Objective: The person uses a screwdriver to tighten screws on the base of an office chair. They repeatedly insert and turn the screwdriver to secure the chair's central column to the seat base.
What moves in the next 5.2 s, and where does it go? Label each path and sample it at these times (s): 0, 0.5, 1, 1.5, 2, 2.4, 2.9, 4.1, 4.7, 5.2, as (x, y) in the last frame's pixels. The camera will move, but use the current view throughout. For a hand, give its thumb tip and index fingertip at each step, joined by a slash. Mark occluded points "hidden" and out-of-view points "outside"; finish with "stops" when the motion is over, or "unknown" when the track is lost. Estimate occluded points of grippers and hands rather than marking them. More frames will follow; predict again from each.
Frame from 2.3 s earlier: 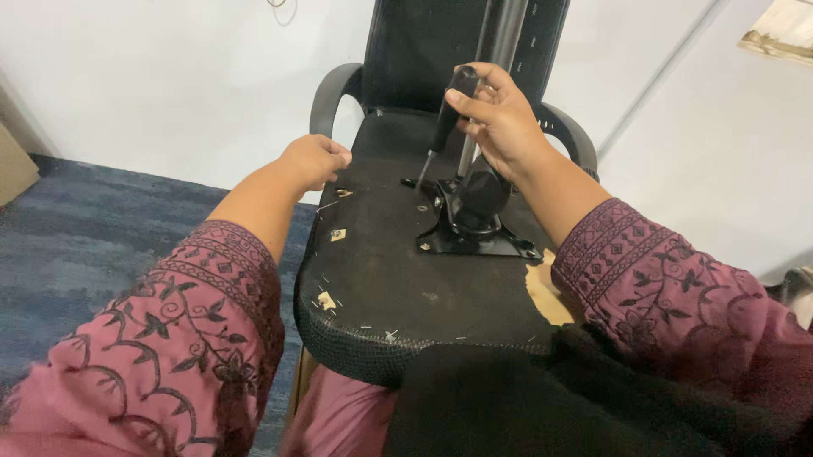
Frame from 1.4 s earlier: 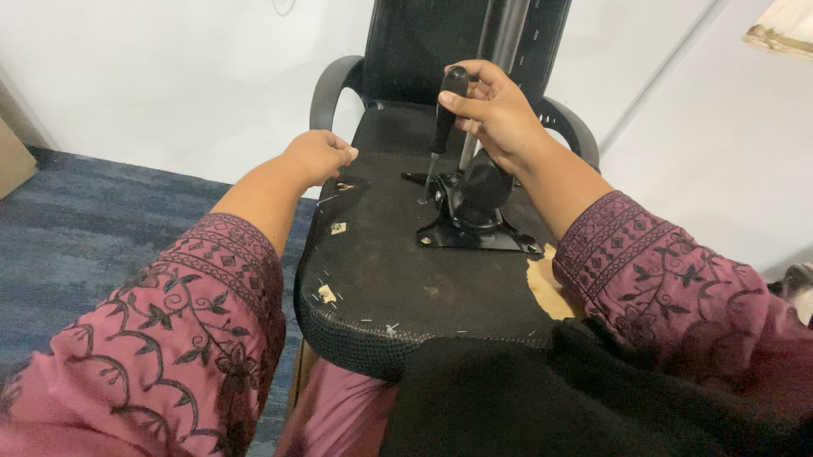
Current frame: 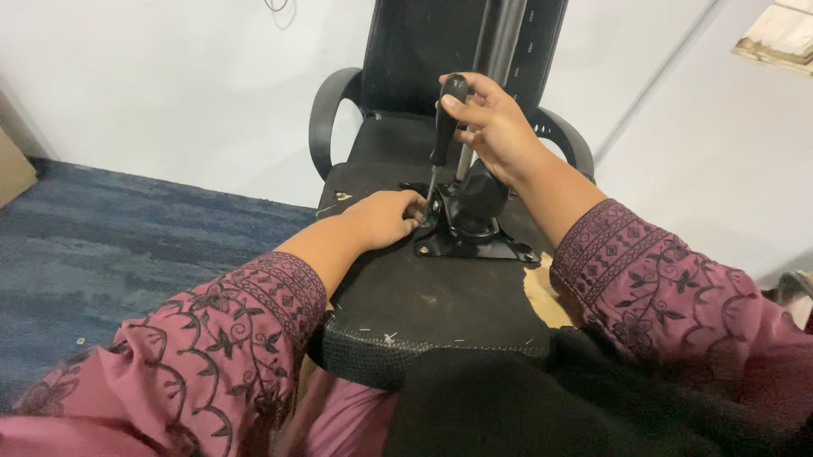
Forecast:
black-handled screwdriver: (442, 142) (446, 142) (448, 144) (421, 162) (445, 167) (444, 173) (438, 168) (487, 173) (507, 167) (504, 174)
left hand: (415, 224)/(421, 206) (416, 225)/(422, 213) (431, 228)/(421, 220) (439, 215)/(426, 204) (435, 185)/(440, 150) (428, 194)/(442, 173) (430, 187)/(420, 175) (475, 207)/(468, 176) (477, 195)/(490, 162) (442, 179)/(466, 154)
right hand: (447, 98)/(442, 81) (457, 95)/(446, 77) (445, 106)/(453, 90) (420, 174)/(422, 120) (432, 179)/(448, 124) (424, 181)/(454, 145) (421, 182)/(462, 140) (474, 194)/(504, 145) (494, 185)/(539, 113) (516, 173)/(549, 112)

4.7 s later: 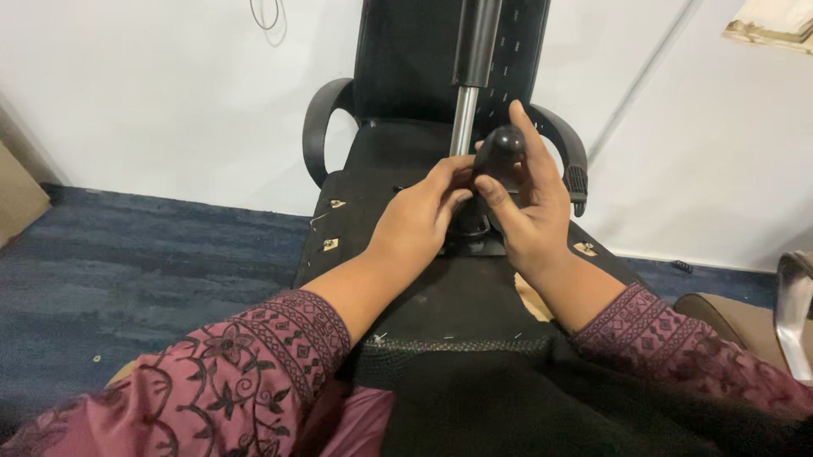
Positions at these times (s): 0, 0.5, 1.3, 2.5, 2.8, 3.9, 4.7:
black-handled screwdriver: (490, 163) (488, 169) (457, 177) (461, 178) (464, 172) (464, 183) (458, 179)
left hand: (464, 192)/(474, 157) (428, 177)/(451, 151) (441, 189)/(454, 164) (447, 198)/(450, 177) (449, 199)/(448, 175) (467, 236)/(444, 207) (452, 202)/(444, 179)
right hand: (478, 181)/(518, 107) (500, 168)/(528, 104) (463, 193)/(464, 136) (457, 195)/(476, 153) (460, 194)/(470, 141) (468, 197)/(479, 149) (466, 194)/(479, 151)

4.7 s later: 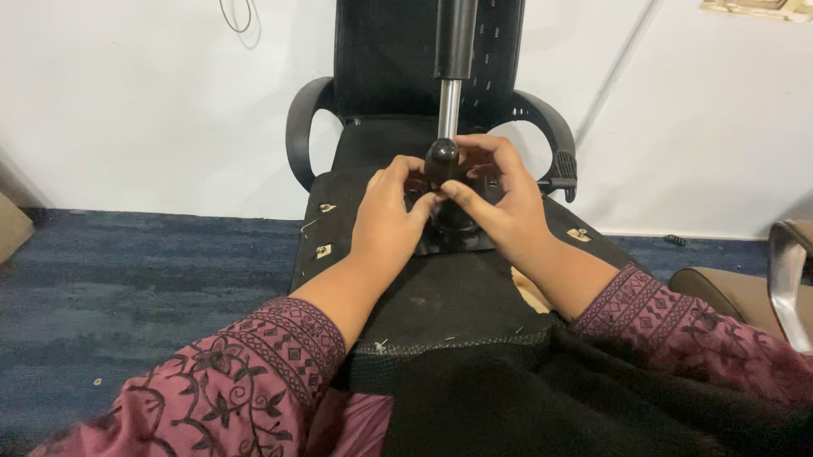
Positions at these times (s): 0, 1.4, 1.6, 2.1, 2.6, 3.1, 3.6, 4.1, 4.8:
black-handled screwdriver: (440, 173) (455, 178) (455, 179) (456, 179) (456, 176) (453, 175) (443, 176) (447, 177) (441, 180)
right hand: (448, 188)/(458, 143) (446, 196)/(472, 153) (446, 197)/(472, 156) (446, 199)/(473, 161) (451, 192)/(468, 156) (447, 193)/(462, 156) (446, 195)/(463, 150) (440, 200)/(457, 151) (443, 200)/(449, 159)

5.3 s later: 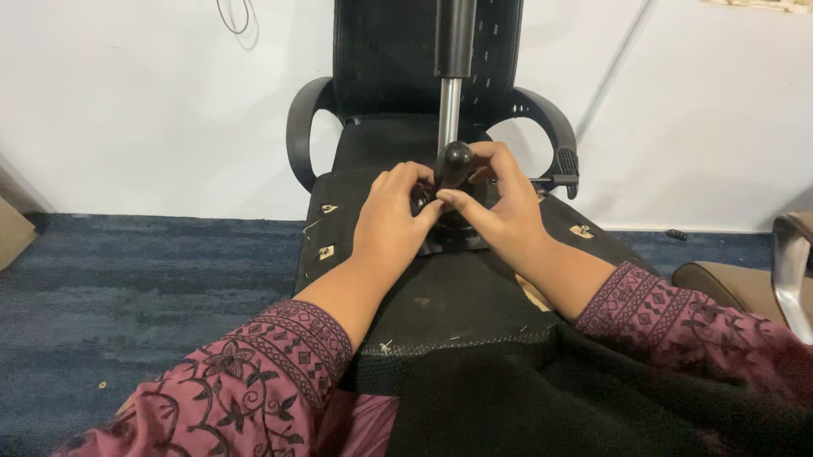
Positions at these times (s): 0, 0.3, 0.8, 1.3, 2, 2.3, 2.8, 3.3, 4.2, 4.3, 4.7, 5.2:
left hand: (443, 203)/(430, 183) (444, 192)/(437, 172) (447, 193)/(440, 172) (436, 199)/(438, 166) (440, 197)/(439, 172) (434, 191)/(435, 167) (442, 190)/(441, 166) (439, 190)/(439, 168) (447, 197)/(438, 173) stops
right hand: (445, 194)/(460, 153) (457, 181)/(464, 140) (455, 181)/(466, 143) (454, 185)/(457, 158) (450, 191)/(467, 150) (452, 182)/(457, 141) (454, 180)/(465, 136) (448, 187)/(456, 143) (458, 181)/(470, 131) (457, 183)/(466, 133) (448, 193)/(463, 152) (448, 189)/(468, 148)

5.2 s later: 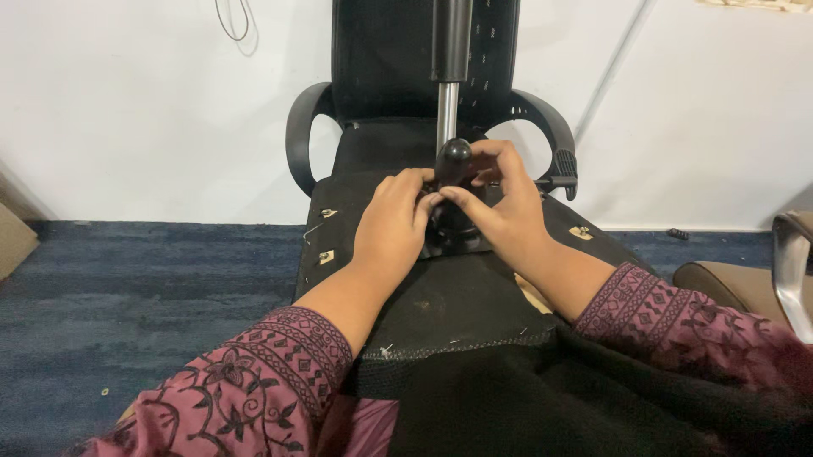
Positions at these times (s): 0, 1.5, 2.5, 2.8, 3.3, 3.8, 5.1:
right hand: (447, 191)/(466, 150) (452, 189)/(458, 150) (444, 195)/(452, 150) (448, 193)/(464, 156) (449, 193)/(459, 155) (444, 200)/(453, 161) (449, 190)/(465, 153)

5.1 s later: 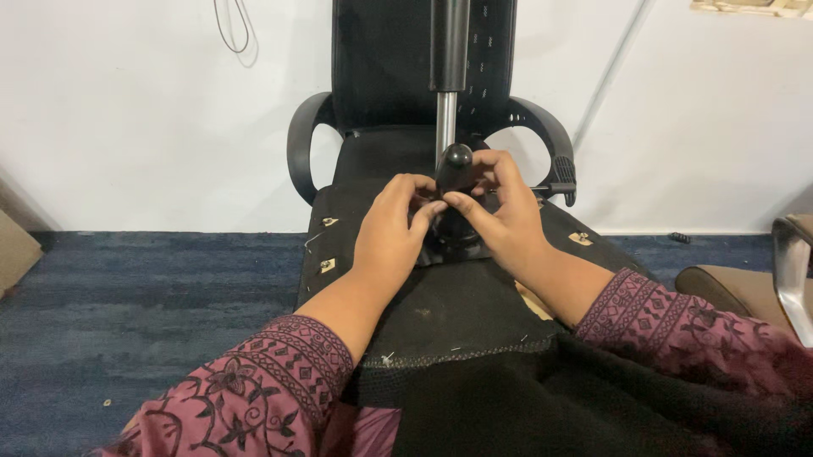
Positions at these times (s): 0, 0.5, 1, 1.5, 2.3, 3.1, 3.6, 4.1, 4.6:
black-handled screwdriver: (451, 176) (436, 194) (449, 182) (453, 177) (451, 189) (453, 189) (453, 190) (448, 186) (444, 182)
left hand: (440, 207)/(430, 191) (434, 215)/(422, 197) (438, 205)/(433, 189) (445, 208)/(439, 185) (440, 210)/(445, 175) (443, 212)/(445, 178) (441, 213)/(445, 177) (436, 209)/(437, 181) (433, 209)/(433, 183)
right hand: (448, 197)/(464, 160) (440, 212)/(447, 179) (455, 194)/(453, 165) (452, 192)/(468, 154) (440, 208)/(449, 166) (443, 209)/(454, 168) (445, 206)/(457, 165) (441, 207)/(461, 167) (437, 203)/(454, 158)

